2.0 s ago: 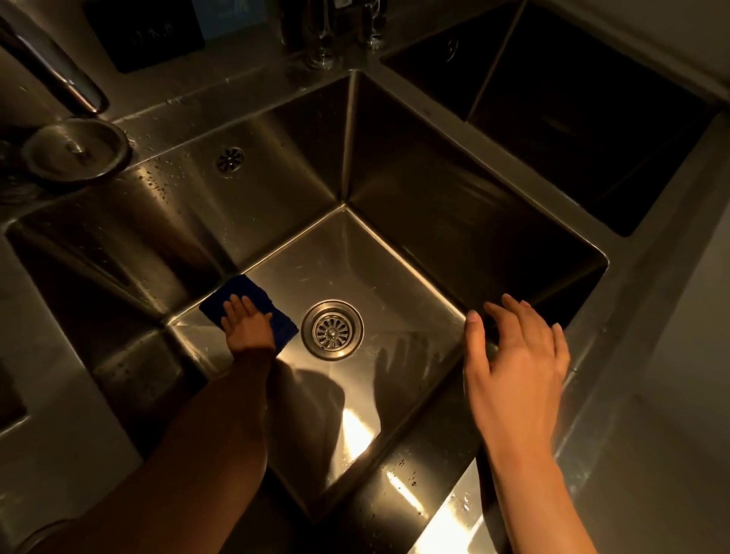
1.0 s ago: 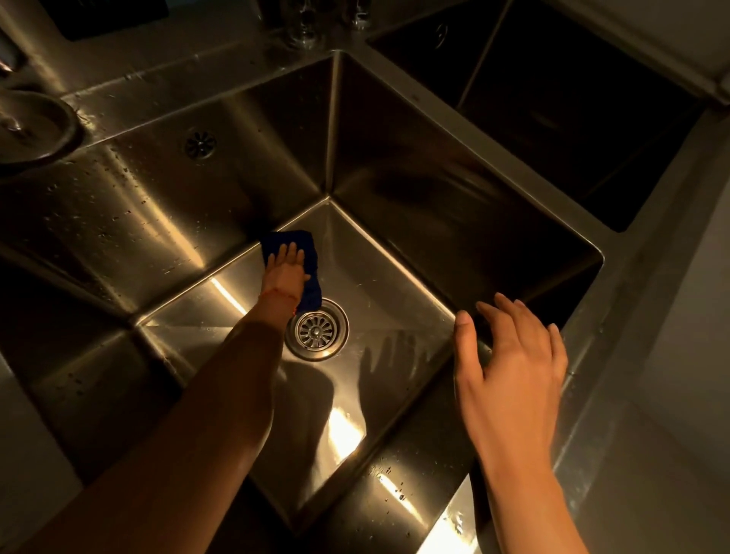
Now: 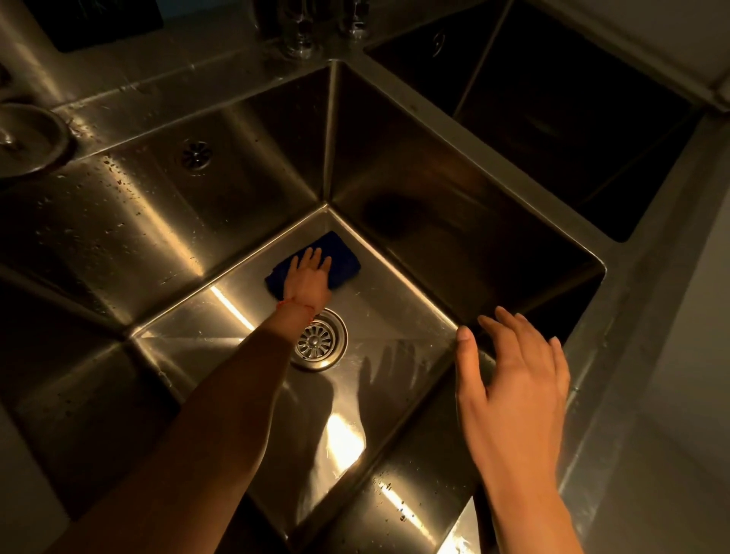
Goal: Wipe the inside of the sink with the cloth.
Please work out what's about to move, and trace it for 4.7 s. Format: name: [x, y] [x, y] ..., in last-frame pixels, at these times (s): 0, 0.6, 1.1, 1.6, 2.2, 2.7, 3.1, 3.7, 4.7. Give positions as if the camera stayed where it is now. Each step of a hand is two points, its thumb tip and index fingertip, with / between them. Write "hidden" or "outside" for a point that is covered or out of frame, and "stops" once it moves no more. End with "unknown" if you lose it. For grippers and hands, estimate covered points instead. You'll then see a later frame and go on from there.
blue cloth: [314, 267] [315, 269] [339, 282] [350, 292] [348, 289] [349, 290] [359, 306] [346, 288] [360, 299]
left hand: [321, 285]/[325, 252] [325, 278]/[326, 253] [348, 289]/[350, 264] [360, 299]/[362, 274] [358, 295]/[360, 271] [358, 296]/[361, 271] [369, 313]/[372, 286] [352, 295]/[360, 269] [362, 310]/[378, 285]

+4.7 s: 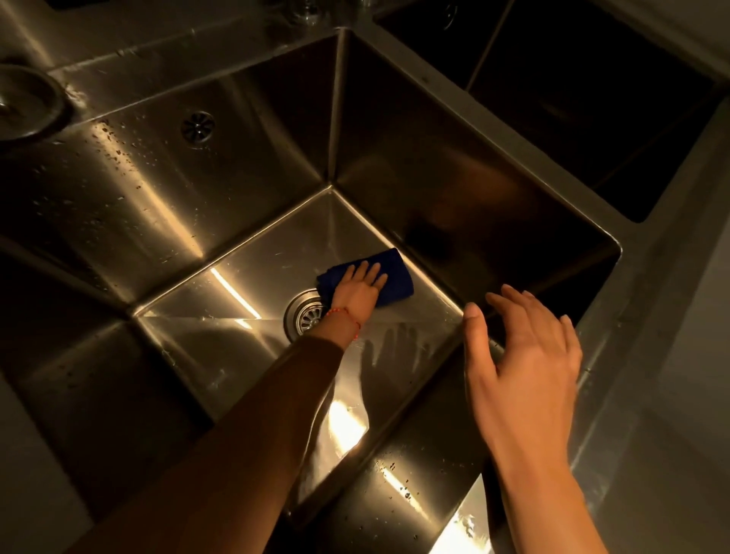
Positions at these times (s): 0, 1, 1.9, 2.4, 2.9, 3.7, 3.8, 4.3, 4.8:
blue cloth: [364, 282] [387, 308] [392, 322] [379, 341] [378, 338] [370, 350] [367, 354] [373, 351] [363, 362]
left hand: [366, 293]/[383, 268] [397, 305]/[396, 275] [399, 319]/[398, 286] [384, 341]/[383, 306] [385, 336]/[385, 302] [365, 345]/[378, 311] [365, 349]/[374, 315] [373, 344]/[382, 310] [365, 353]/[371, 322]

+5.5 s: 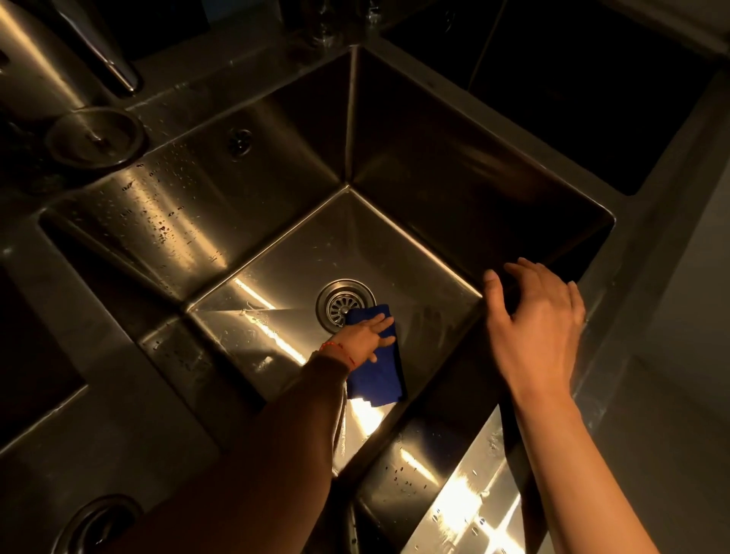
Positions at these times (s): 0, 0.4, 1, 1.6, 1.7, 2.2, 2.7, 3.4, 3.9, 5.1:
blue cloth: [373, 354] [372, 355] [348, 358] [364, 357] [368, 360] [347, 357] [362, 360] [356, 358] [339, 354] [321, 355]
left hand: [369, 350]/[391, 330] [392, 366]/[380, 316] [366, 370]/[358, 318] [385, 369]/[382, 322] [389, 370]/[385, 323] [370, 366]/[360, 319] [379, 365]/[380, 325] [374, 367]/[373, 323] [360, 365]/[355, 320] [331, 355]/[327, 326]

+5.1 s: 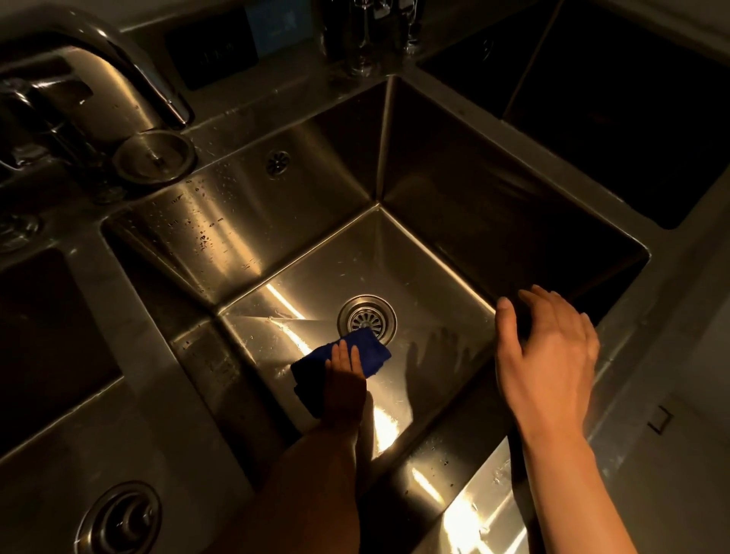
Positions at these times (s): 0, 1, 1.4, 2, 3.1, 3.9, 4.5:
blue cloth: [338, 368] [316, 336] [313, 338] [308, 345] [293, 323] [293, 334] [289, 322]
left hand: [347, 369]/[346, 340] [331, 341]/[326, 308] [330, 347]/[323, 311] [327, 351]/[320, 319] [311, 332]/[303, 296] [308, 341]/[304, 305] [306, 329]/[301, 295]

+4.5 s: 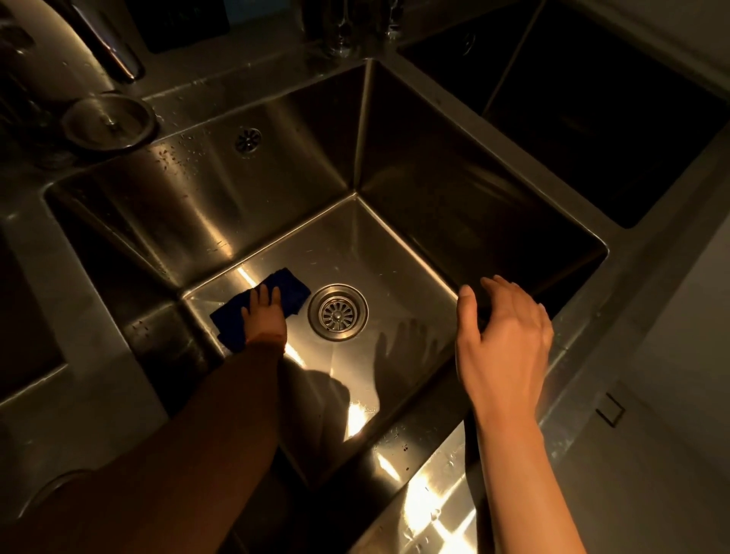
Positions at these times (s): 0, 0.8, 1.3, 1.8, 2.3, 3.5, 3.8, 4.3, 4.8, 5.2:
blue cloth: [258, 308] [267, 312] [270, 297] [269, 280] [265, 297] [345, 358] [333, 356] [346, 361] [348, 365] [365, 354]
left hand: [275, 316]/[272, 282] [281, 317]/[279, 285] [283, 305]/[281, 272] [287, 280]/[277, 256] [285, 299]/[273, 273] [340, 411]/[354, 373] [328, 412]/[344, 371] [352, 373]/[360, 341] [356, 374]/[367, 345] [365, 363]/[381, 335]

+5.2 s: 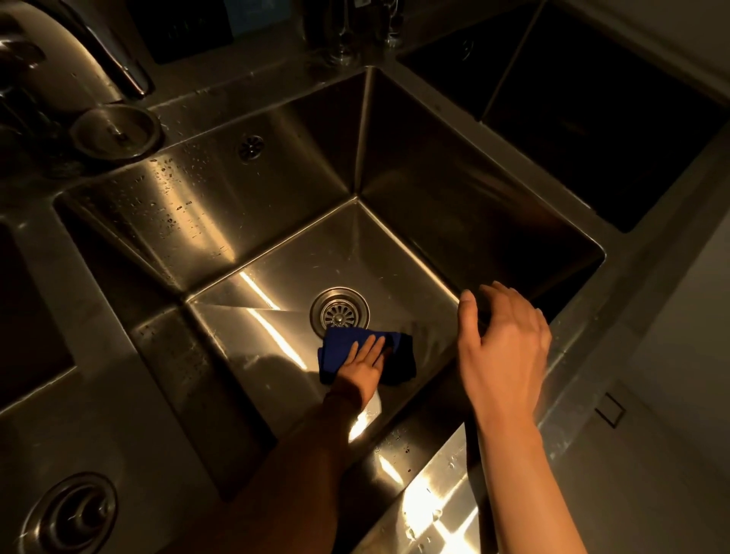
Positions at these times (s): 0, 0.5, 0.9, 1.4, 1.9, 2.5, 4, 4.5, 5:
blue cloth: [366, 356] [372, 345] [372, 340] [350, 358] [298, 348] [293, 348] [316, 278] [331, 278] [303, 277]
left hand: [366, 366]/[382, 338] [373, 352]/[386, 321] [376, 344]/[384, 315] [360, 365]/[358, 333] [320, 342]/[303, 317] [312, 344]/[299, 318] [326, 293]/[329, 258] [337, 291]/[344, 258] [316, 288]/[315, 255]

